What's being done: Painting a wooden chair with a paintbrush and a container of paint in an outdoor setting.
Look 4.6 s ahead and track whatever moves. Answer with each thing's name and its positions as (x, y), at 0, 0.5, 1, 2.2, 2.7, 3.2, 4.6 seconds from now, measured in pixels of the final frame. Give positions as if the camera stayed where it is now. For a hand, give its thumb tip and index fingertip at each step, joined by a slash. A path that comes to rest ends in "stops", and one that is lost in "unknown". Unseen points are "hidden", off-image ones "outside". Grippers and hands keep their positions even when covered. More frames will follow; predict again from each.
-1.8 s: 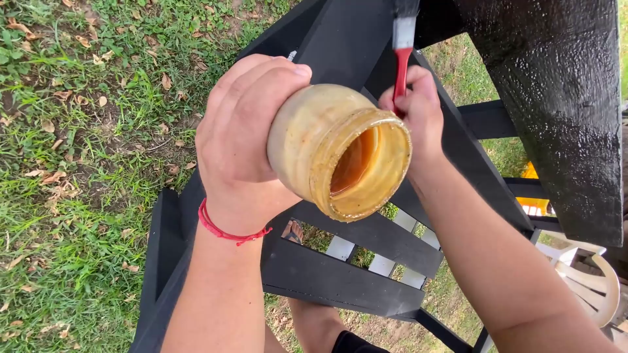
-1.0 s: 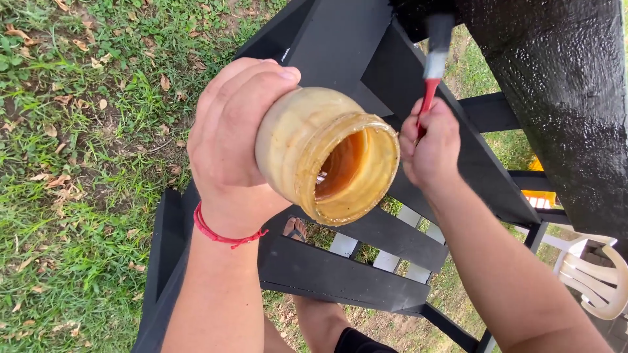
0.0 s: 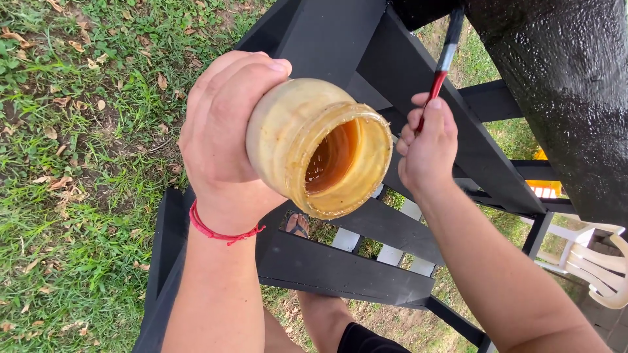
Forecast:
glass jar of amber varnish: (318, 148) (317, 149) (316, 149) (324, 161) (313, 158) stops
red-handled paintbrush: (439, 78) (428, 70) (430, 51) (436, 176) (442, 54) (476, 36) (426, 32)
left hand: (311, 120)/(282, 79) (313, 125)/(281, 79) (309, 118)/(279, 78) (318, 112)/(300, 91) (299, 107)/(290, 85) (302, 102)/(286, 83) (297, 106)/(283, 81)
right hand: (435, 101)/(414, 102) (420, 91)/(412, 84) (444, 72)/(417, 78) (482, 219)/(443, 183) (488, 58)/(452, 53) (511, 25)/(489, 29) (441, 21)/(428, 49)

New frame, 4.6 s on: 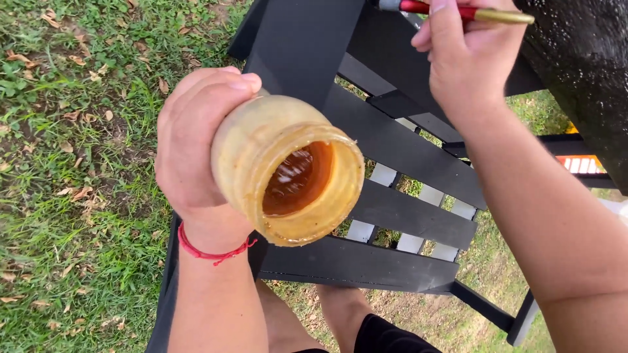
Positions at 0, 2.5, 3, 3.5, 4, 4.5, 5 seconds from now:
glass jar of amber varnish: (286, 169) (282, 169) (276, 175) (239, 162) (254, 167) (244, 166) (235, 166)
red-handled paintbrush: (422, 8) hidden (396, 136) (357, 186) (411, 153) (475, 129) (509, 107)
left hand: (260, 119)/(245, 92) (271, 136)/(235, 96) (249, 134)/(244, 95) (294, 157)/(230, 97) (281, 153)/(232, 103) (287, 162)/(229, 103) (295, 158)/(220, 102)

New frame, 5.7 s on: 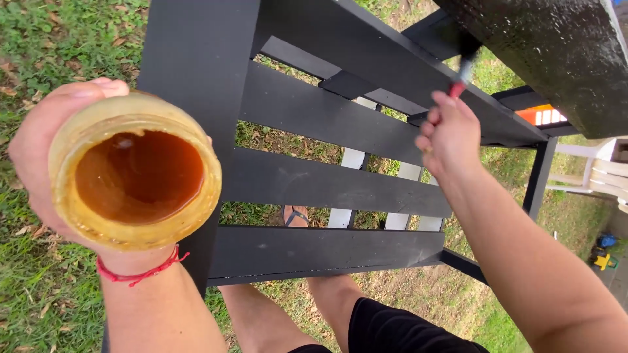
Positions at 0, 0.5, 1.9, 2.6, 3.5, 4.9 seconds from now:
glass jar of amber varnish: (135, 172) (140, 173) (139, 173) (249, 295) hidden hidden
red-handled paintbrush: (457, 89) (437, 90) (411, 99) (494, 282) (613, 266) hidden
left hand: (93, 149)/(92, 103) (97, 147)/(97, 108) (181, 139)/(102, 103) (315, 253)/(221, 226) unknown
right hand: (443, 103)/(433, 95) (436, 98)/(417, 103) (414, 114)/(393, 111) (508, 298)/(489, 286) (610, 301)/(589, 270) unknown

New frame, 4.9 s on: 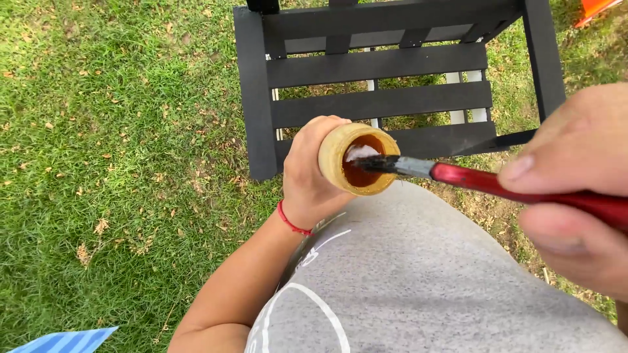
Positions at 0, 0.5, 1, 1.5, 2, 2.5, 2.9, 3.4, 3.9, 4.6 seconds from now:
glass jar of amber varnish: (358, 159) (339, 149) (326, 138) (333, 136) (342, 124) (374, 71) (397, 54) (341, 103) (317, 111) (317, 111)
red-handled paintbrush: (456, 176) (435, 147) (413, 116) (389, 83) (439, 72) (481, 31) outside (385, 30) (355, 13) (356, 8)
left hand: (375, 173)/(345, 127) (353, 161)/(323, 113) (341, 150)/(311, 102) (344, 143)/(322, 97) (355, 131)/(333, 91) (399, 81)/(378, 49) (422, 61)/(396, 32) (360, 105)/(336, 88) (329, 109)/(313, 98) (328, 110)/(312, 99)

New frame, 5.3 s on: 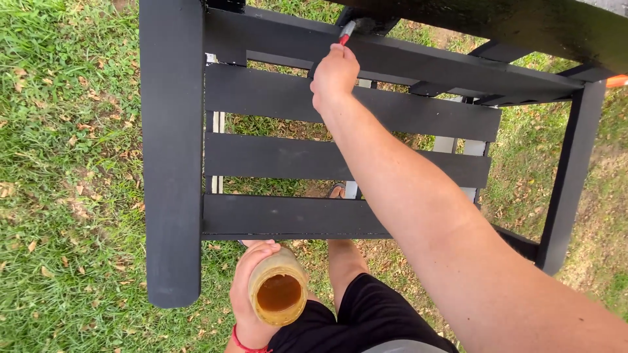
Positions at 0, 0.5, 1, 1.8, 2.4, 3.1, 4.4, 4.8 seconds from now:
glass jar of amber varnish: (278, 286) (273, 284) (276, 284) (281, 286) (281, 287) (272, 291) (267, 299) (263, 296)
red-handled paintbrush: (343, 40) (345, 43) (352, 41) (330, 52) (382, 46) (325, 62) (365, 43) (408, 54)
left hand: (300, 282)/(272, 253) (294, 275)/(269, 250) (308, 278)/(273, 247) (313, 280)/(279, 250) (311, 282)/(277, 251) (306, 283)/(273, 253) (299, 292)/(265, 262) (296, 287)/(262, 258)
right hand: (341, 56)/(332, 43) (350, 53)/(332, 48) (349, 53)/(338, 45) (333, 61)/(316, 59) (383, 59)/(367, 56) (325, 68)/(316, 74) (369, 50)/(353, 43) (405, 67)/(390, 62)

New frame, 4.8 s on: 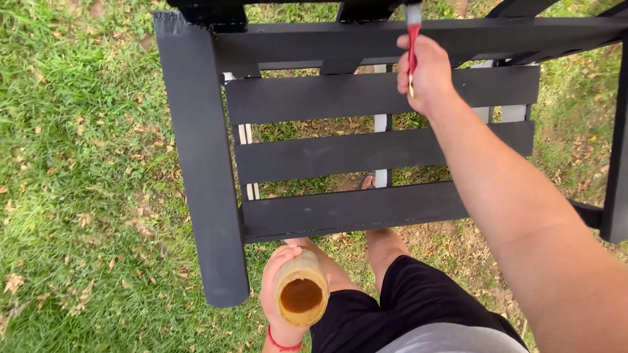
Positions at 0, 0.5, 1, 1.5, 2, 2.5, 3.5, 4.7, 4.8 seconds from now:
glass jar of amber varnish: (301, 289) (309, 284) (308, 280) (300, 281) (298, 282) (300, 278) (303, 286) (310, 281) (311, 281)
red-handled paintbrush: (413, 33) (410, 30) (375, 23) (399, 38) (374, 61) (365, 44) (361, 49) (371, 37) (371, 35)
right hand: (412, 48)/(397, 45) (419, 34)/(416, 47) (402, 41)/(401, 45) (412, 43)/(420, 57) (381, 70)/(368, 74) (371, 62)/(355, 60) (368, 60)/(356, 62) (385, 41)/(398, 55) (383, 35)/(395, 46)

